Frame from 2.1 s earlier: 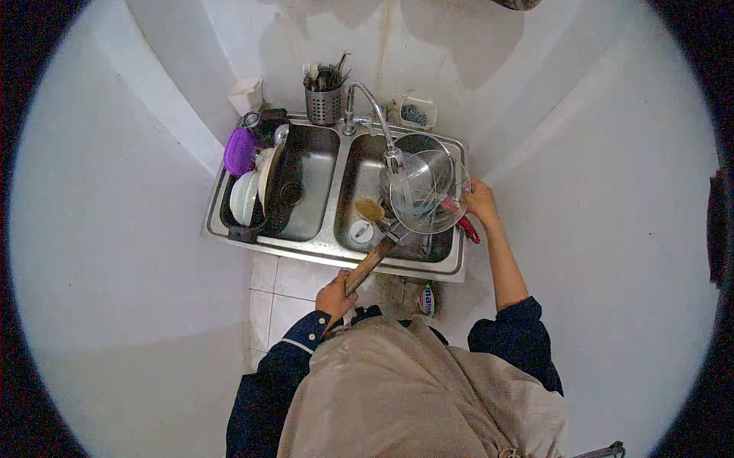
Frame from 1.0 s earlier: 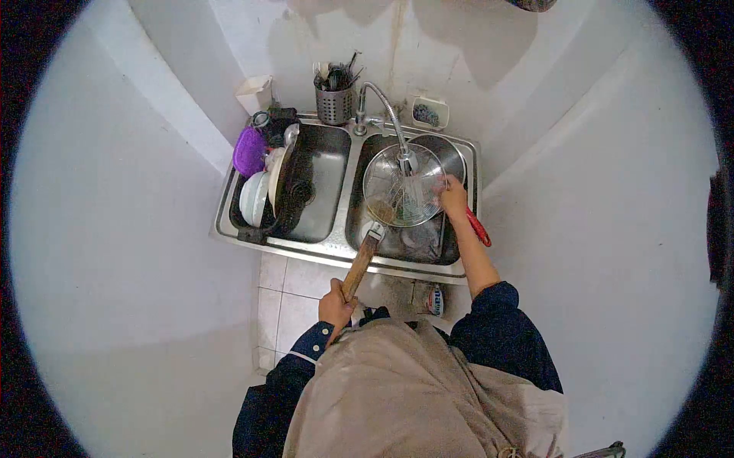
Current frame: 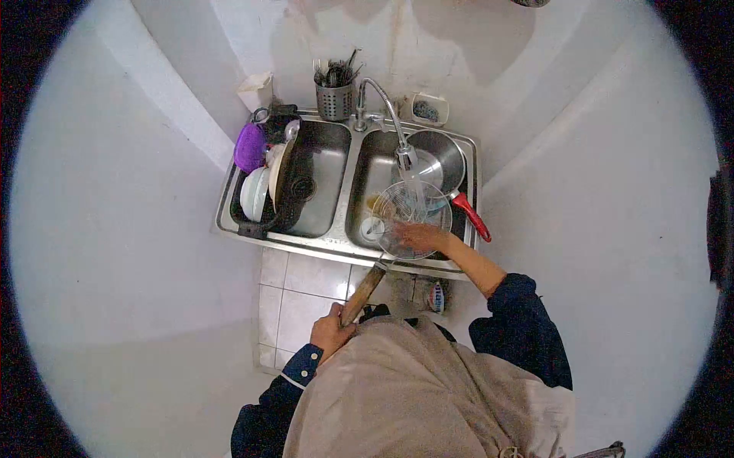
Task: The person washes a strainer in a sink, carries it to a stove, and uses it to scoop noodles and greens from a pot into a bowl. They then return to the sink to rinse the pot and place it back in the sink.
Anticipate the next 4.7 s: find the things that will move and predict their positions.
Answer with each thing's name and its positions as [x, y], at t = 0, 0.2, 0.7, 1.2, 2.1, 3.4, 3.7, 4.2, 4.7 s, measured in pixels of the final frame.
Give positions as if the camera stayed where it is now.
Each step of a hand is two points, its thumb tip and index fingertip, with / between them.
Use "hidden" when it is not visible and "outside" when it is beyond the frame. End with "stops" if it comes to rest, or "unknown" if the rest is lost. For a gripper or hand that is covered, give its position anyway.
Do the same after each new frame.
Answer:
wire strainer with wooden handle: [408, 221] [397, 216] [357, 207] [346, 197] [334, 205] [383, 202] [403, 221] [414, 226] [413, 226]
left hand: [355, 326]/[342, 310] [344, 322]/[331, 309] [316, 316]/[301, 306] [302, 309]/[290, 297] [299, 308]/[289, 301] [321, 295]/[315, 282] [319, 293]/[316, 280] [319, 274]/[321, 263] [316, 270]/[318, 262]
right hand: [408, 243]/[399, 233] [423, 228]/[413, 219] [425, 197]/[424, 195] [428, 195]/[426, 198] [422, 184]/[415, 189] [406, 204]/[405, 188] [405, 198]/[402, 189] [410, 212]/[402, 200] [388, 210]/[388, 201]

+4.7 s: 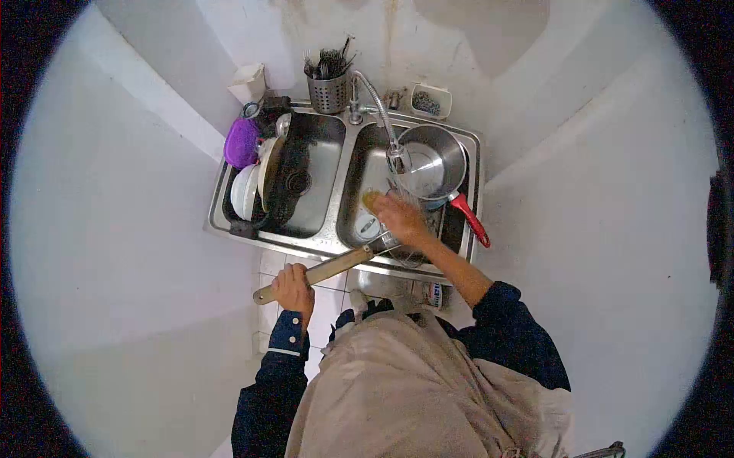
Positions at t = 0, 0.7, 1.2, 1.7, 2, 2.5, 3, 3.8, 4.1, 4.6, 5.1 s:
wire strainer with wooden handle: [404, 235] [357, 217] [352, 211] [360, 224] [360, 222] [327, 207] [332, 198] [338, 218] [340, 225] [336, 209] [346, 226]
steel wool scrubber: [425, 103] [425, 103] [425, 103] [425, 103] [421, 101] [431, 98] [442, 95] [359, 217] [379, 210] [324, 229] [341, 190]
left hand: [301, 278]/[302, 270] [281, 307]/[276, 294] [289, 303]/[284, 295] [308, 311]/[293, 319] [323, 317]/[314, 326] [351, 307]/[338, 313] [350, 305]/[336, 307] [328, 325]/[315, 318] [323, 330]/[311, 322] [307, 323]/[294, 313] [295, 327]/[285, 320]
right hand: [378, 216]/[379, 205] [395, 208]/[396, 197] [395, 204]/[392, 193] [447, 129]/[449, 126] [424, 106]/[422, 97] [421, 113]/[422, 108] [445, 98]/[453, 96] [366, 216]/[366, 195] [382, 213]/[385, 198] [338, 236]/[328, 222] [332, 204]/[337, 186]

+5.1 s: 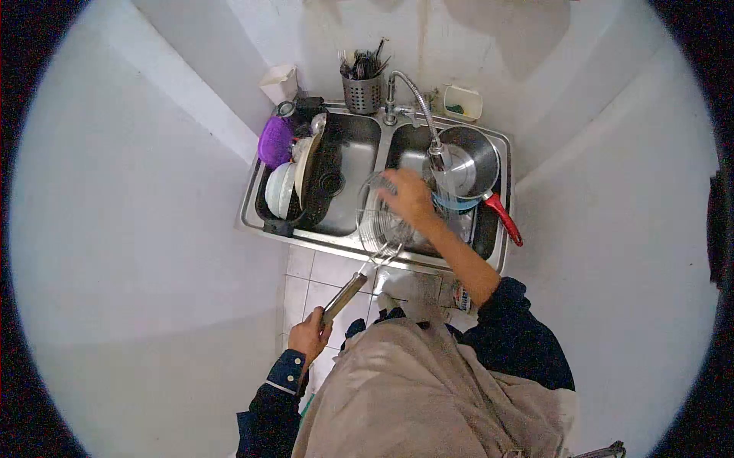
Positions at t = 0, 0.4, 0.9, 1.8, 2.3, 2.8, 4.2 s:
wire strainer with wooden handle: [387, 222] [387, 228] [384, 235] [375, 226] [356, 213] [361, 210] [380, 226]
steel wool scrubber: [384, 184] [367, 187] [403, 182] [423, 185] [420, 221] [432, 202] [389, 181]
right hand: [376, 198]/[380, 181] [378, 198]/[370, 187] [404, 187]/[405, 177] [420, 182]/[422, 172] [422, 223]/[420, 210] [428, 214]/[432, 200] [405, 195]/[394, 183]

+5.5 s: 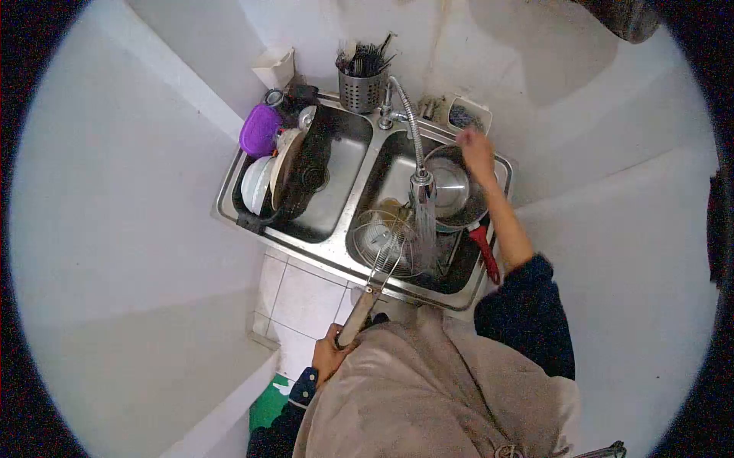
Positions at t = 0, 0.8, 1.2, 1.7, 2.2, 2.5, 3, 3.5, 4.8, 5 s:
wire strainer with wooden handle: [391, 245] [406, 259] [402, 259] [381, 247] [404, 258] [386, 253] [375, 245] [377, 247] [385, 240] [385, 243]
left hand: [357, 343]/[343, 333] [351, 340]/[343, 324] [348, 339]/[338, 322] [344, 334]/[335, 320] [348, 338]/[338, 322] [346, 339]/[336, 326] [342, 338]/[331, 329] [329, 341]/[317, 330] [344, 333]/[333, 321] [346, 333]/[334, 322]
right hand: [456, 137]/[463, 135] [408, 217]/[398, 214] [410, 214]/[400, 214] [424, 235]/[413, 233] [397, 223]/[386, 226] [418, 219]/[407, 220] [428, 215]/[417, 210] [416, 209]/[406, 205] [404, 228]/[390, 225] [408, 221]/[400, 215]

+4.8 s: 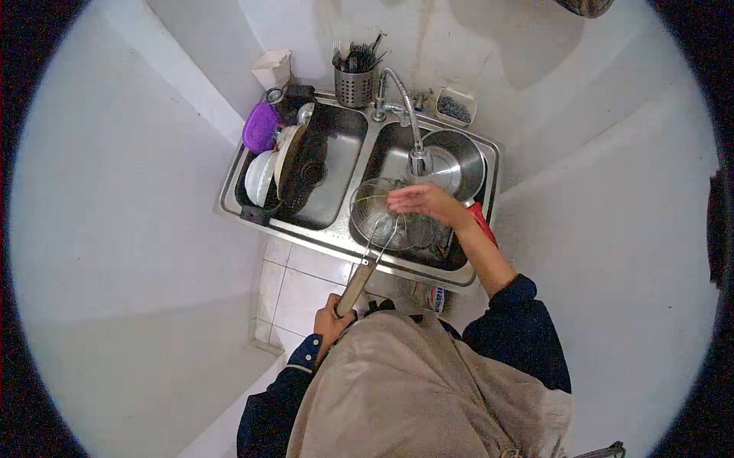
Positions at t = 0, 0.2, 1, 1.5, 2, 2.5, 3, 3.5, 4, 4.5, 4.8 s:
wire strainer with wooden handle: [388, 218] [388, 221] [355, 211] [361, 206] [356, 207] [344, 201] [372, 223] [366, 220] [361, 223] [364, 223] [369, 226]
left hand: [354, 312]/[342, 302] [356, 312]/[343, 303] [342, 314]/[328, 311] [360, 310]/[345, 309] [359, 309]/[342, 308] [331, 304]/[318, 299] [332, 319]/[320, 307] [330, 317]/[318, 308] [329, 319]/[316, 310] stops
right hand: [407, 197]/[393, 198] [408, 196]/[400, 193] [464, 170]/[468, 173] [408, 112]/[405, 115] [419, 95]/[416, 98] [391, 210]/[388, 200] [365, 205]/[370, 182] [362, 193]/[368, 167] [355, 197]/[358, 183] [373, 160]/[378, 134] [359, 182]/[364, 160]

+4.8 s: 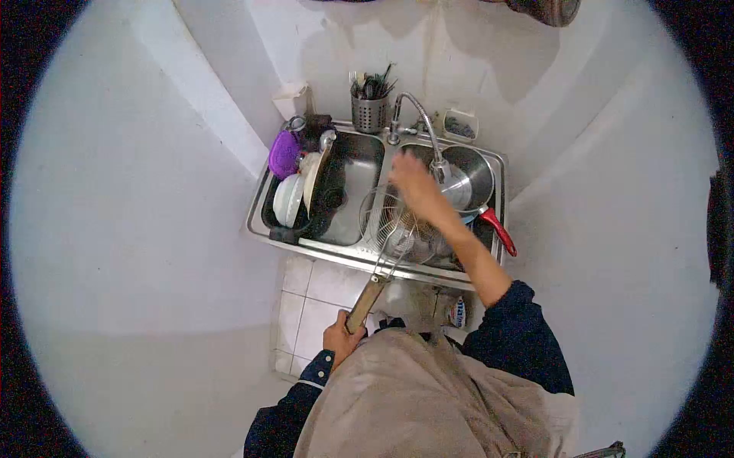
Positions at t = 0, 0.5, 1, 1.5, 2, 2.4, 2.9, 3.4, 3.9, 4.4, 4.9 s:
wire strainer with wooden handle: [400, 228] [388, 233] [330, 248] [309, 284] [322, 372] [320, 438] outside outside outside outside outside
left hand: [364, 326]/[350, 319] [354, 334]/[338, 327] [353, 353]/[337, 354] [372, 347]/[364, 356] [387, 352]/[387, 355] [348, 385]/[344, 386] [327, 404]/[325, 406] [361, 448]/[364, 452] outside outside outside
right hand: [394, 178]/[395, 161] [432, 168]/[431, 145] [424, 188]/[430, 189] [350, 211]/[355, 209] [326, 290]/[320, 291] [341, 361]/[338, 363] [337, 389]/[331, 397] [313, 456]/outside outside outside outside

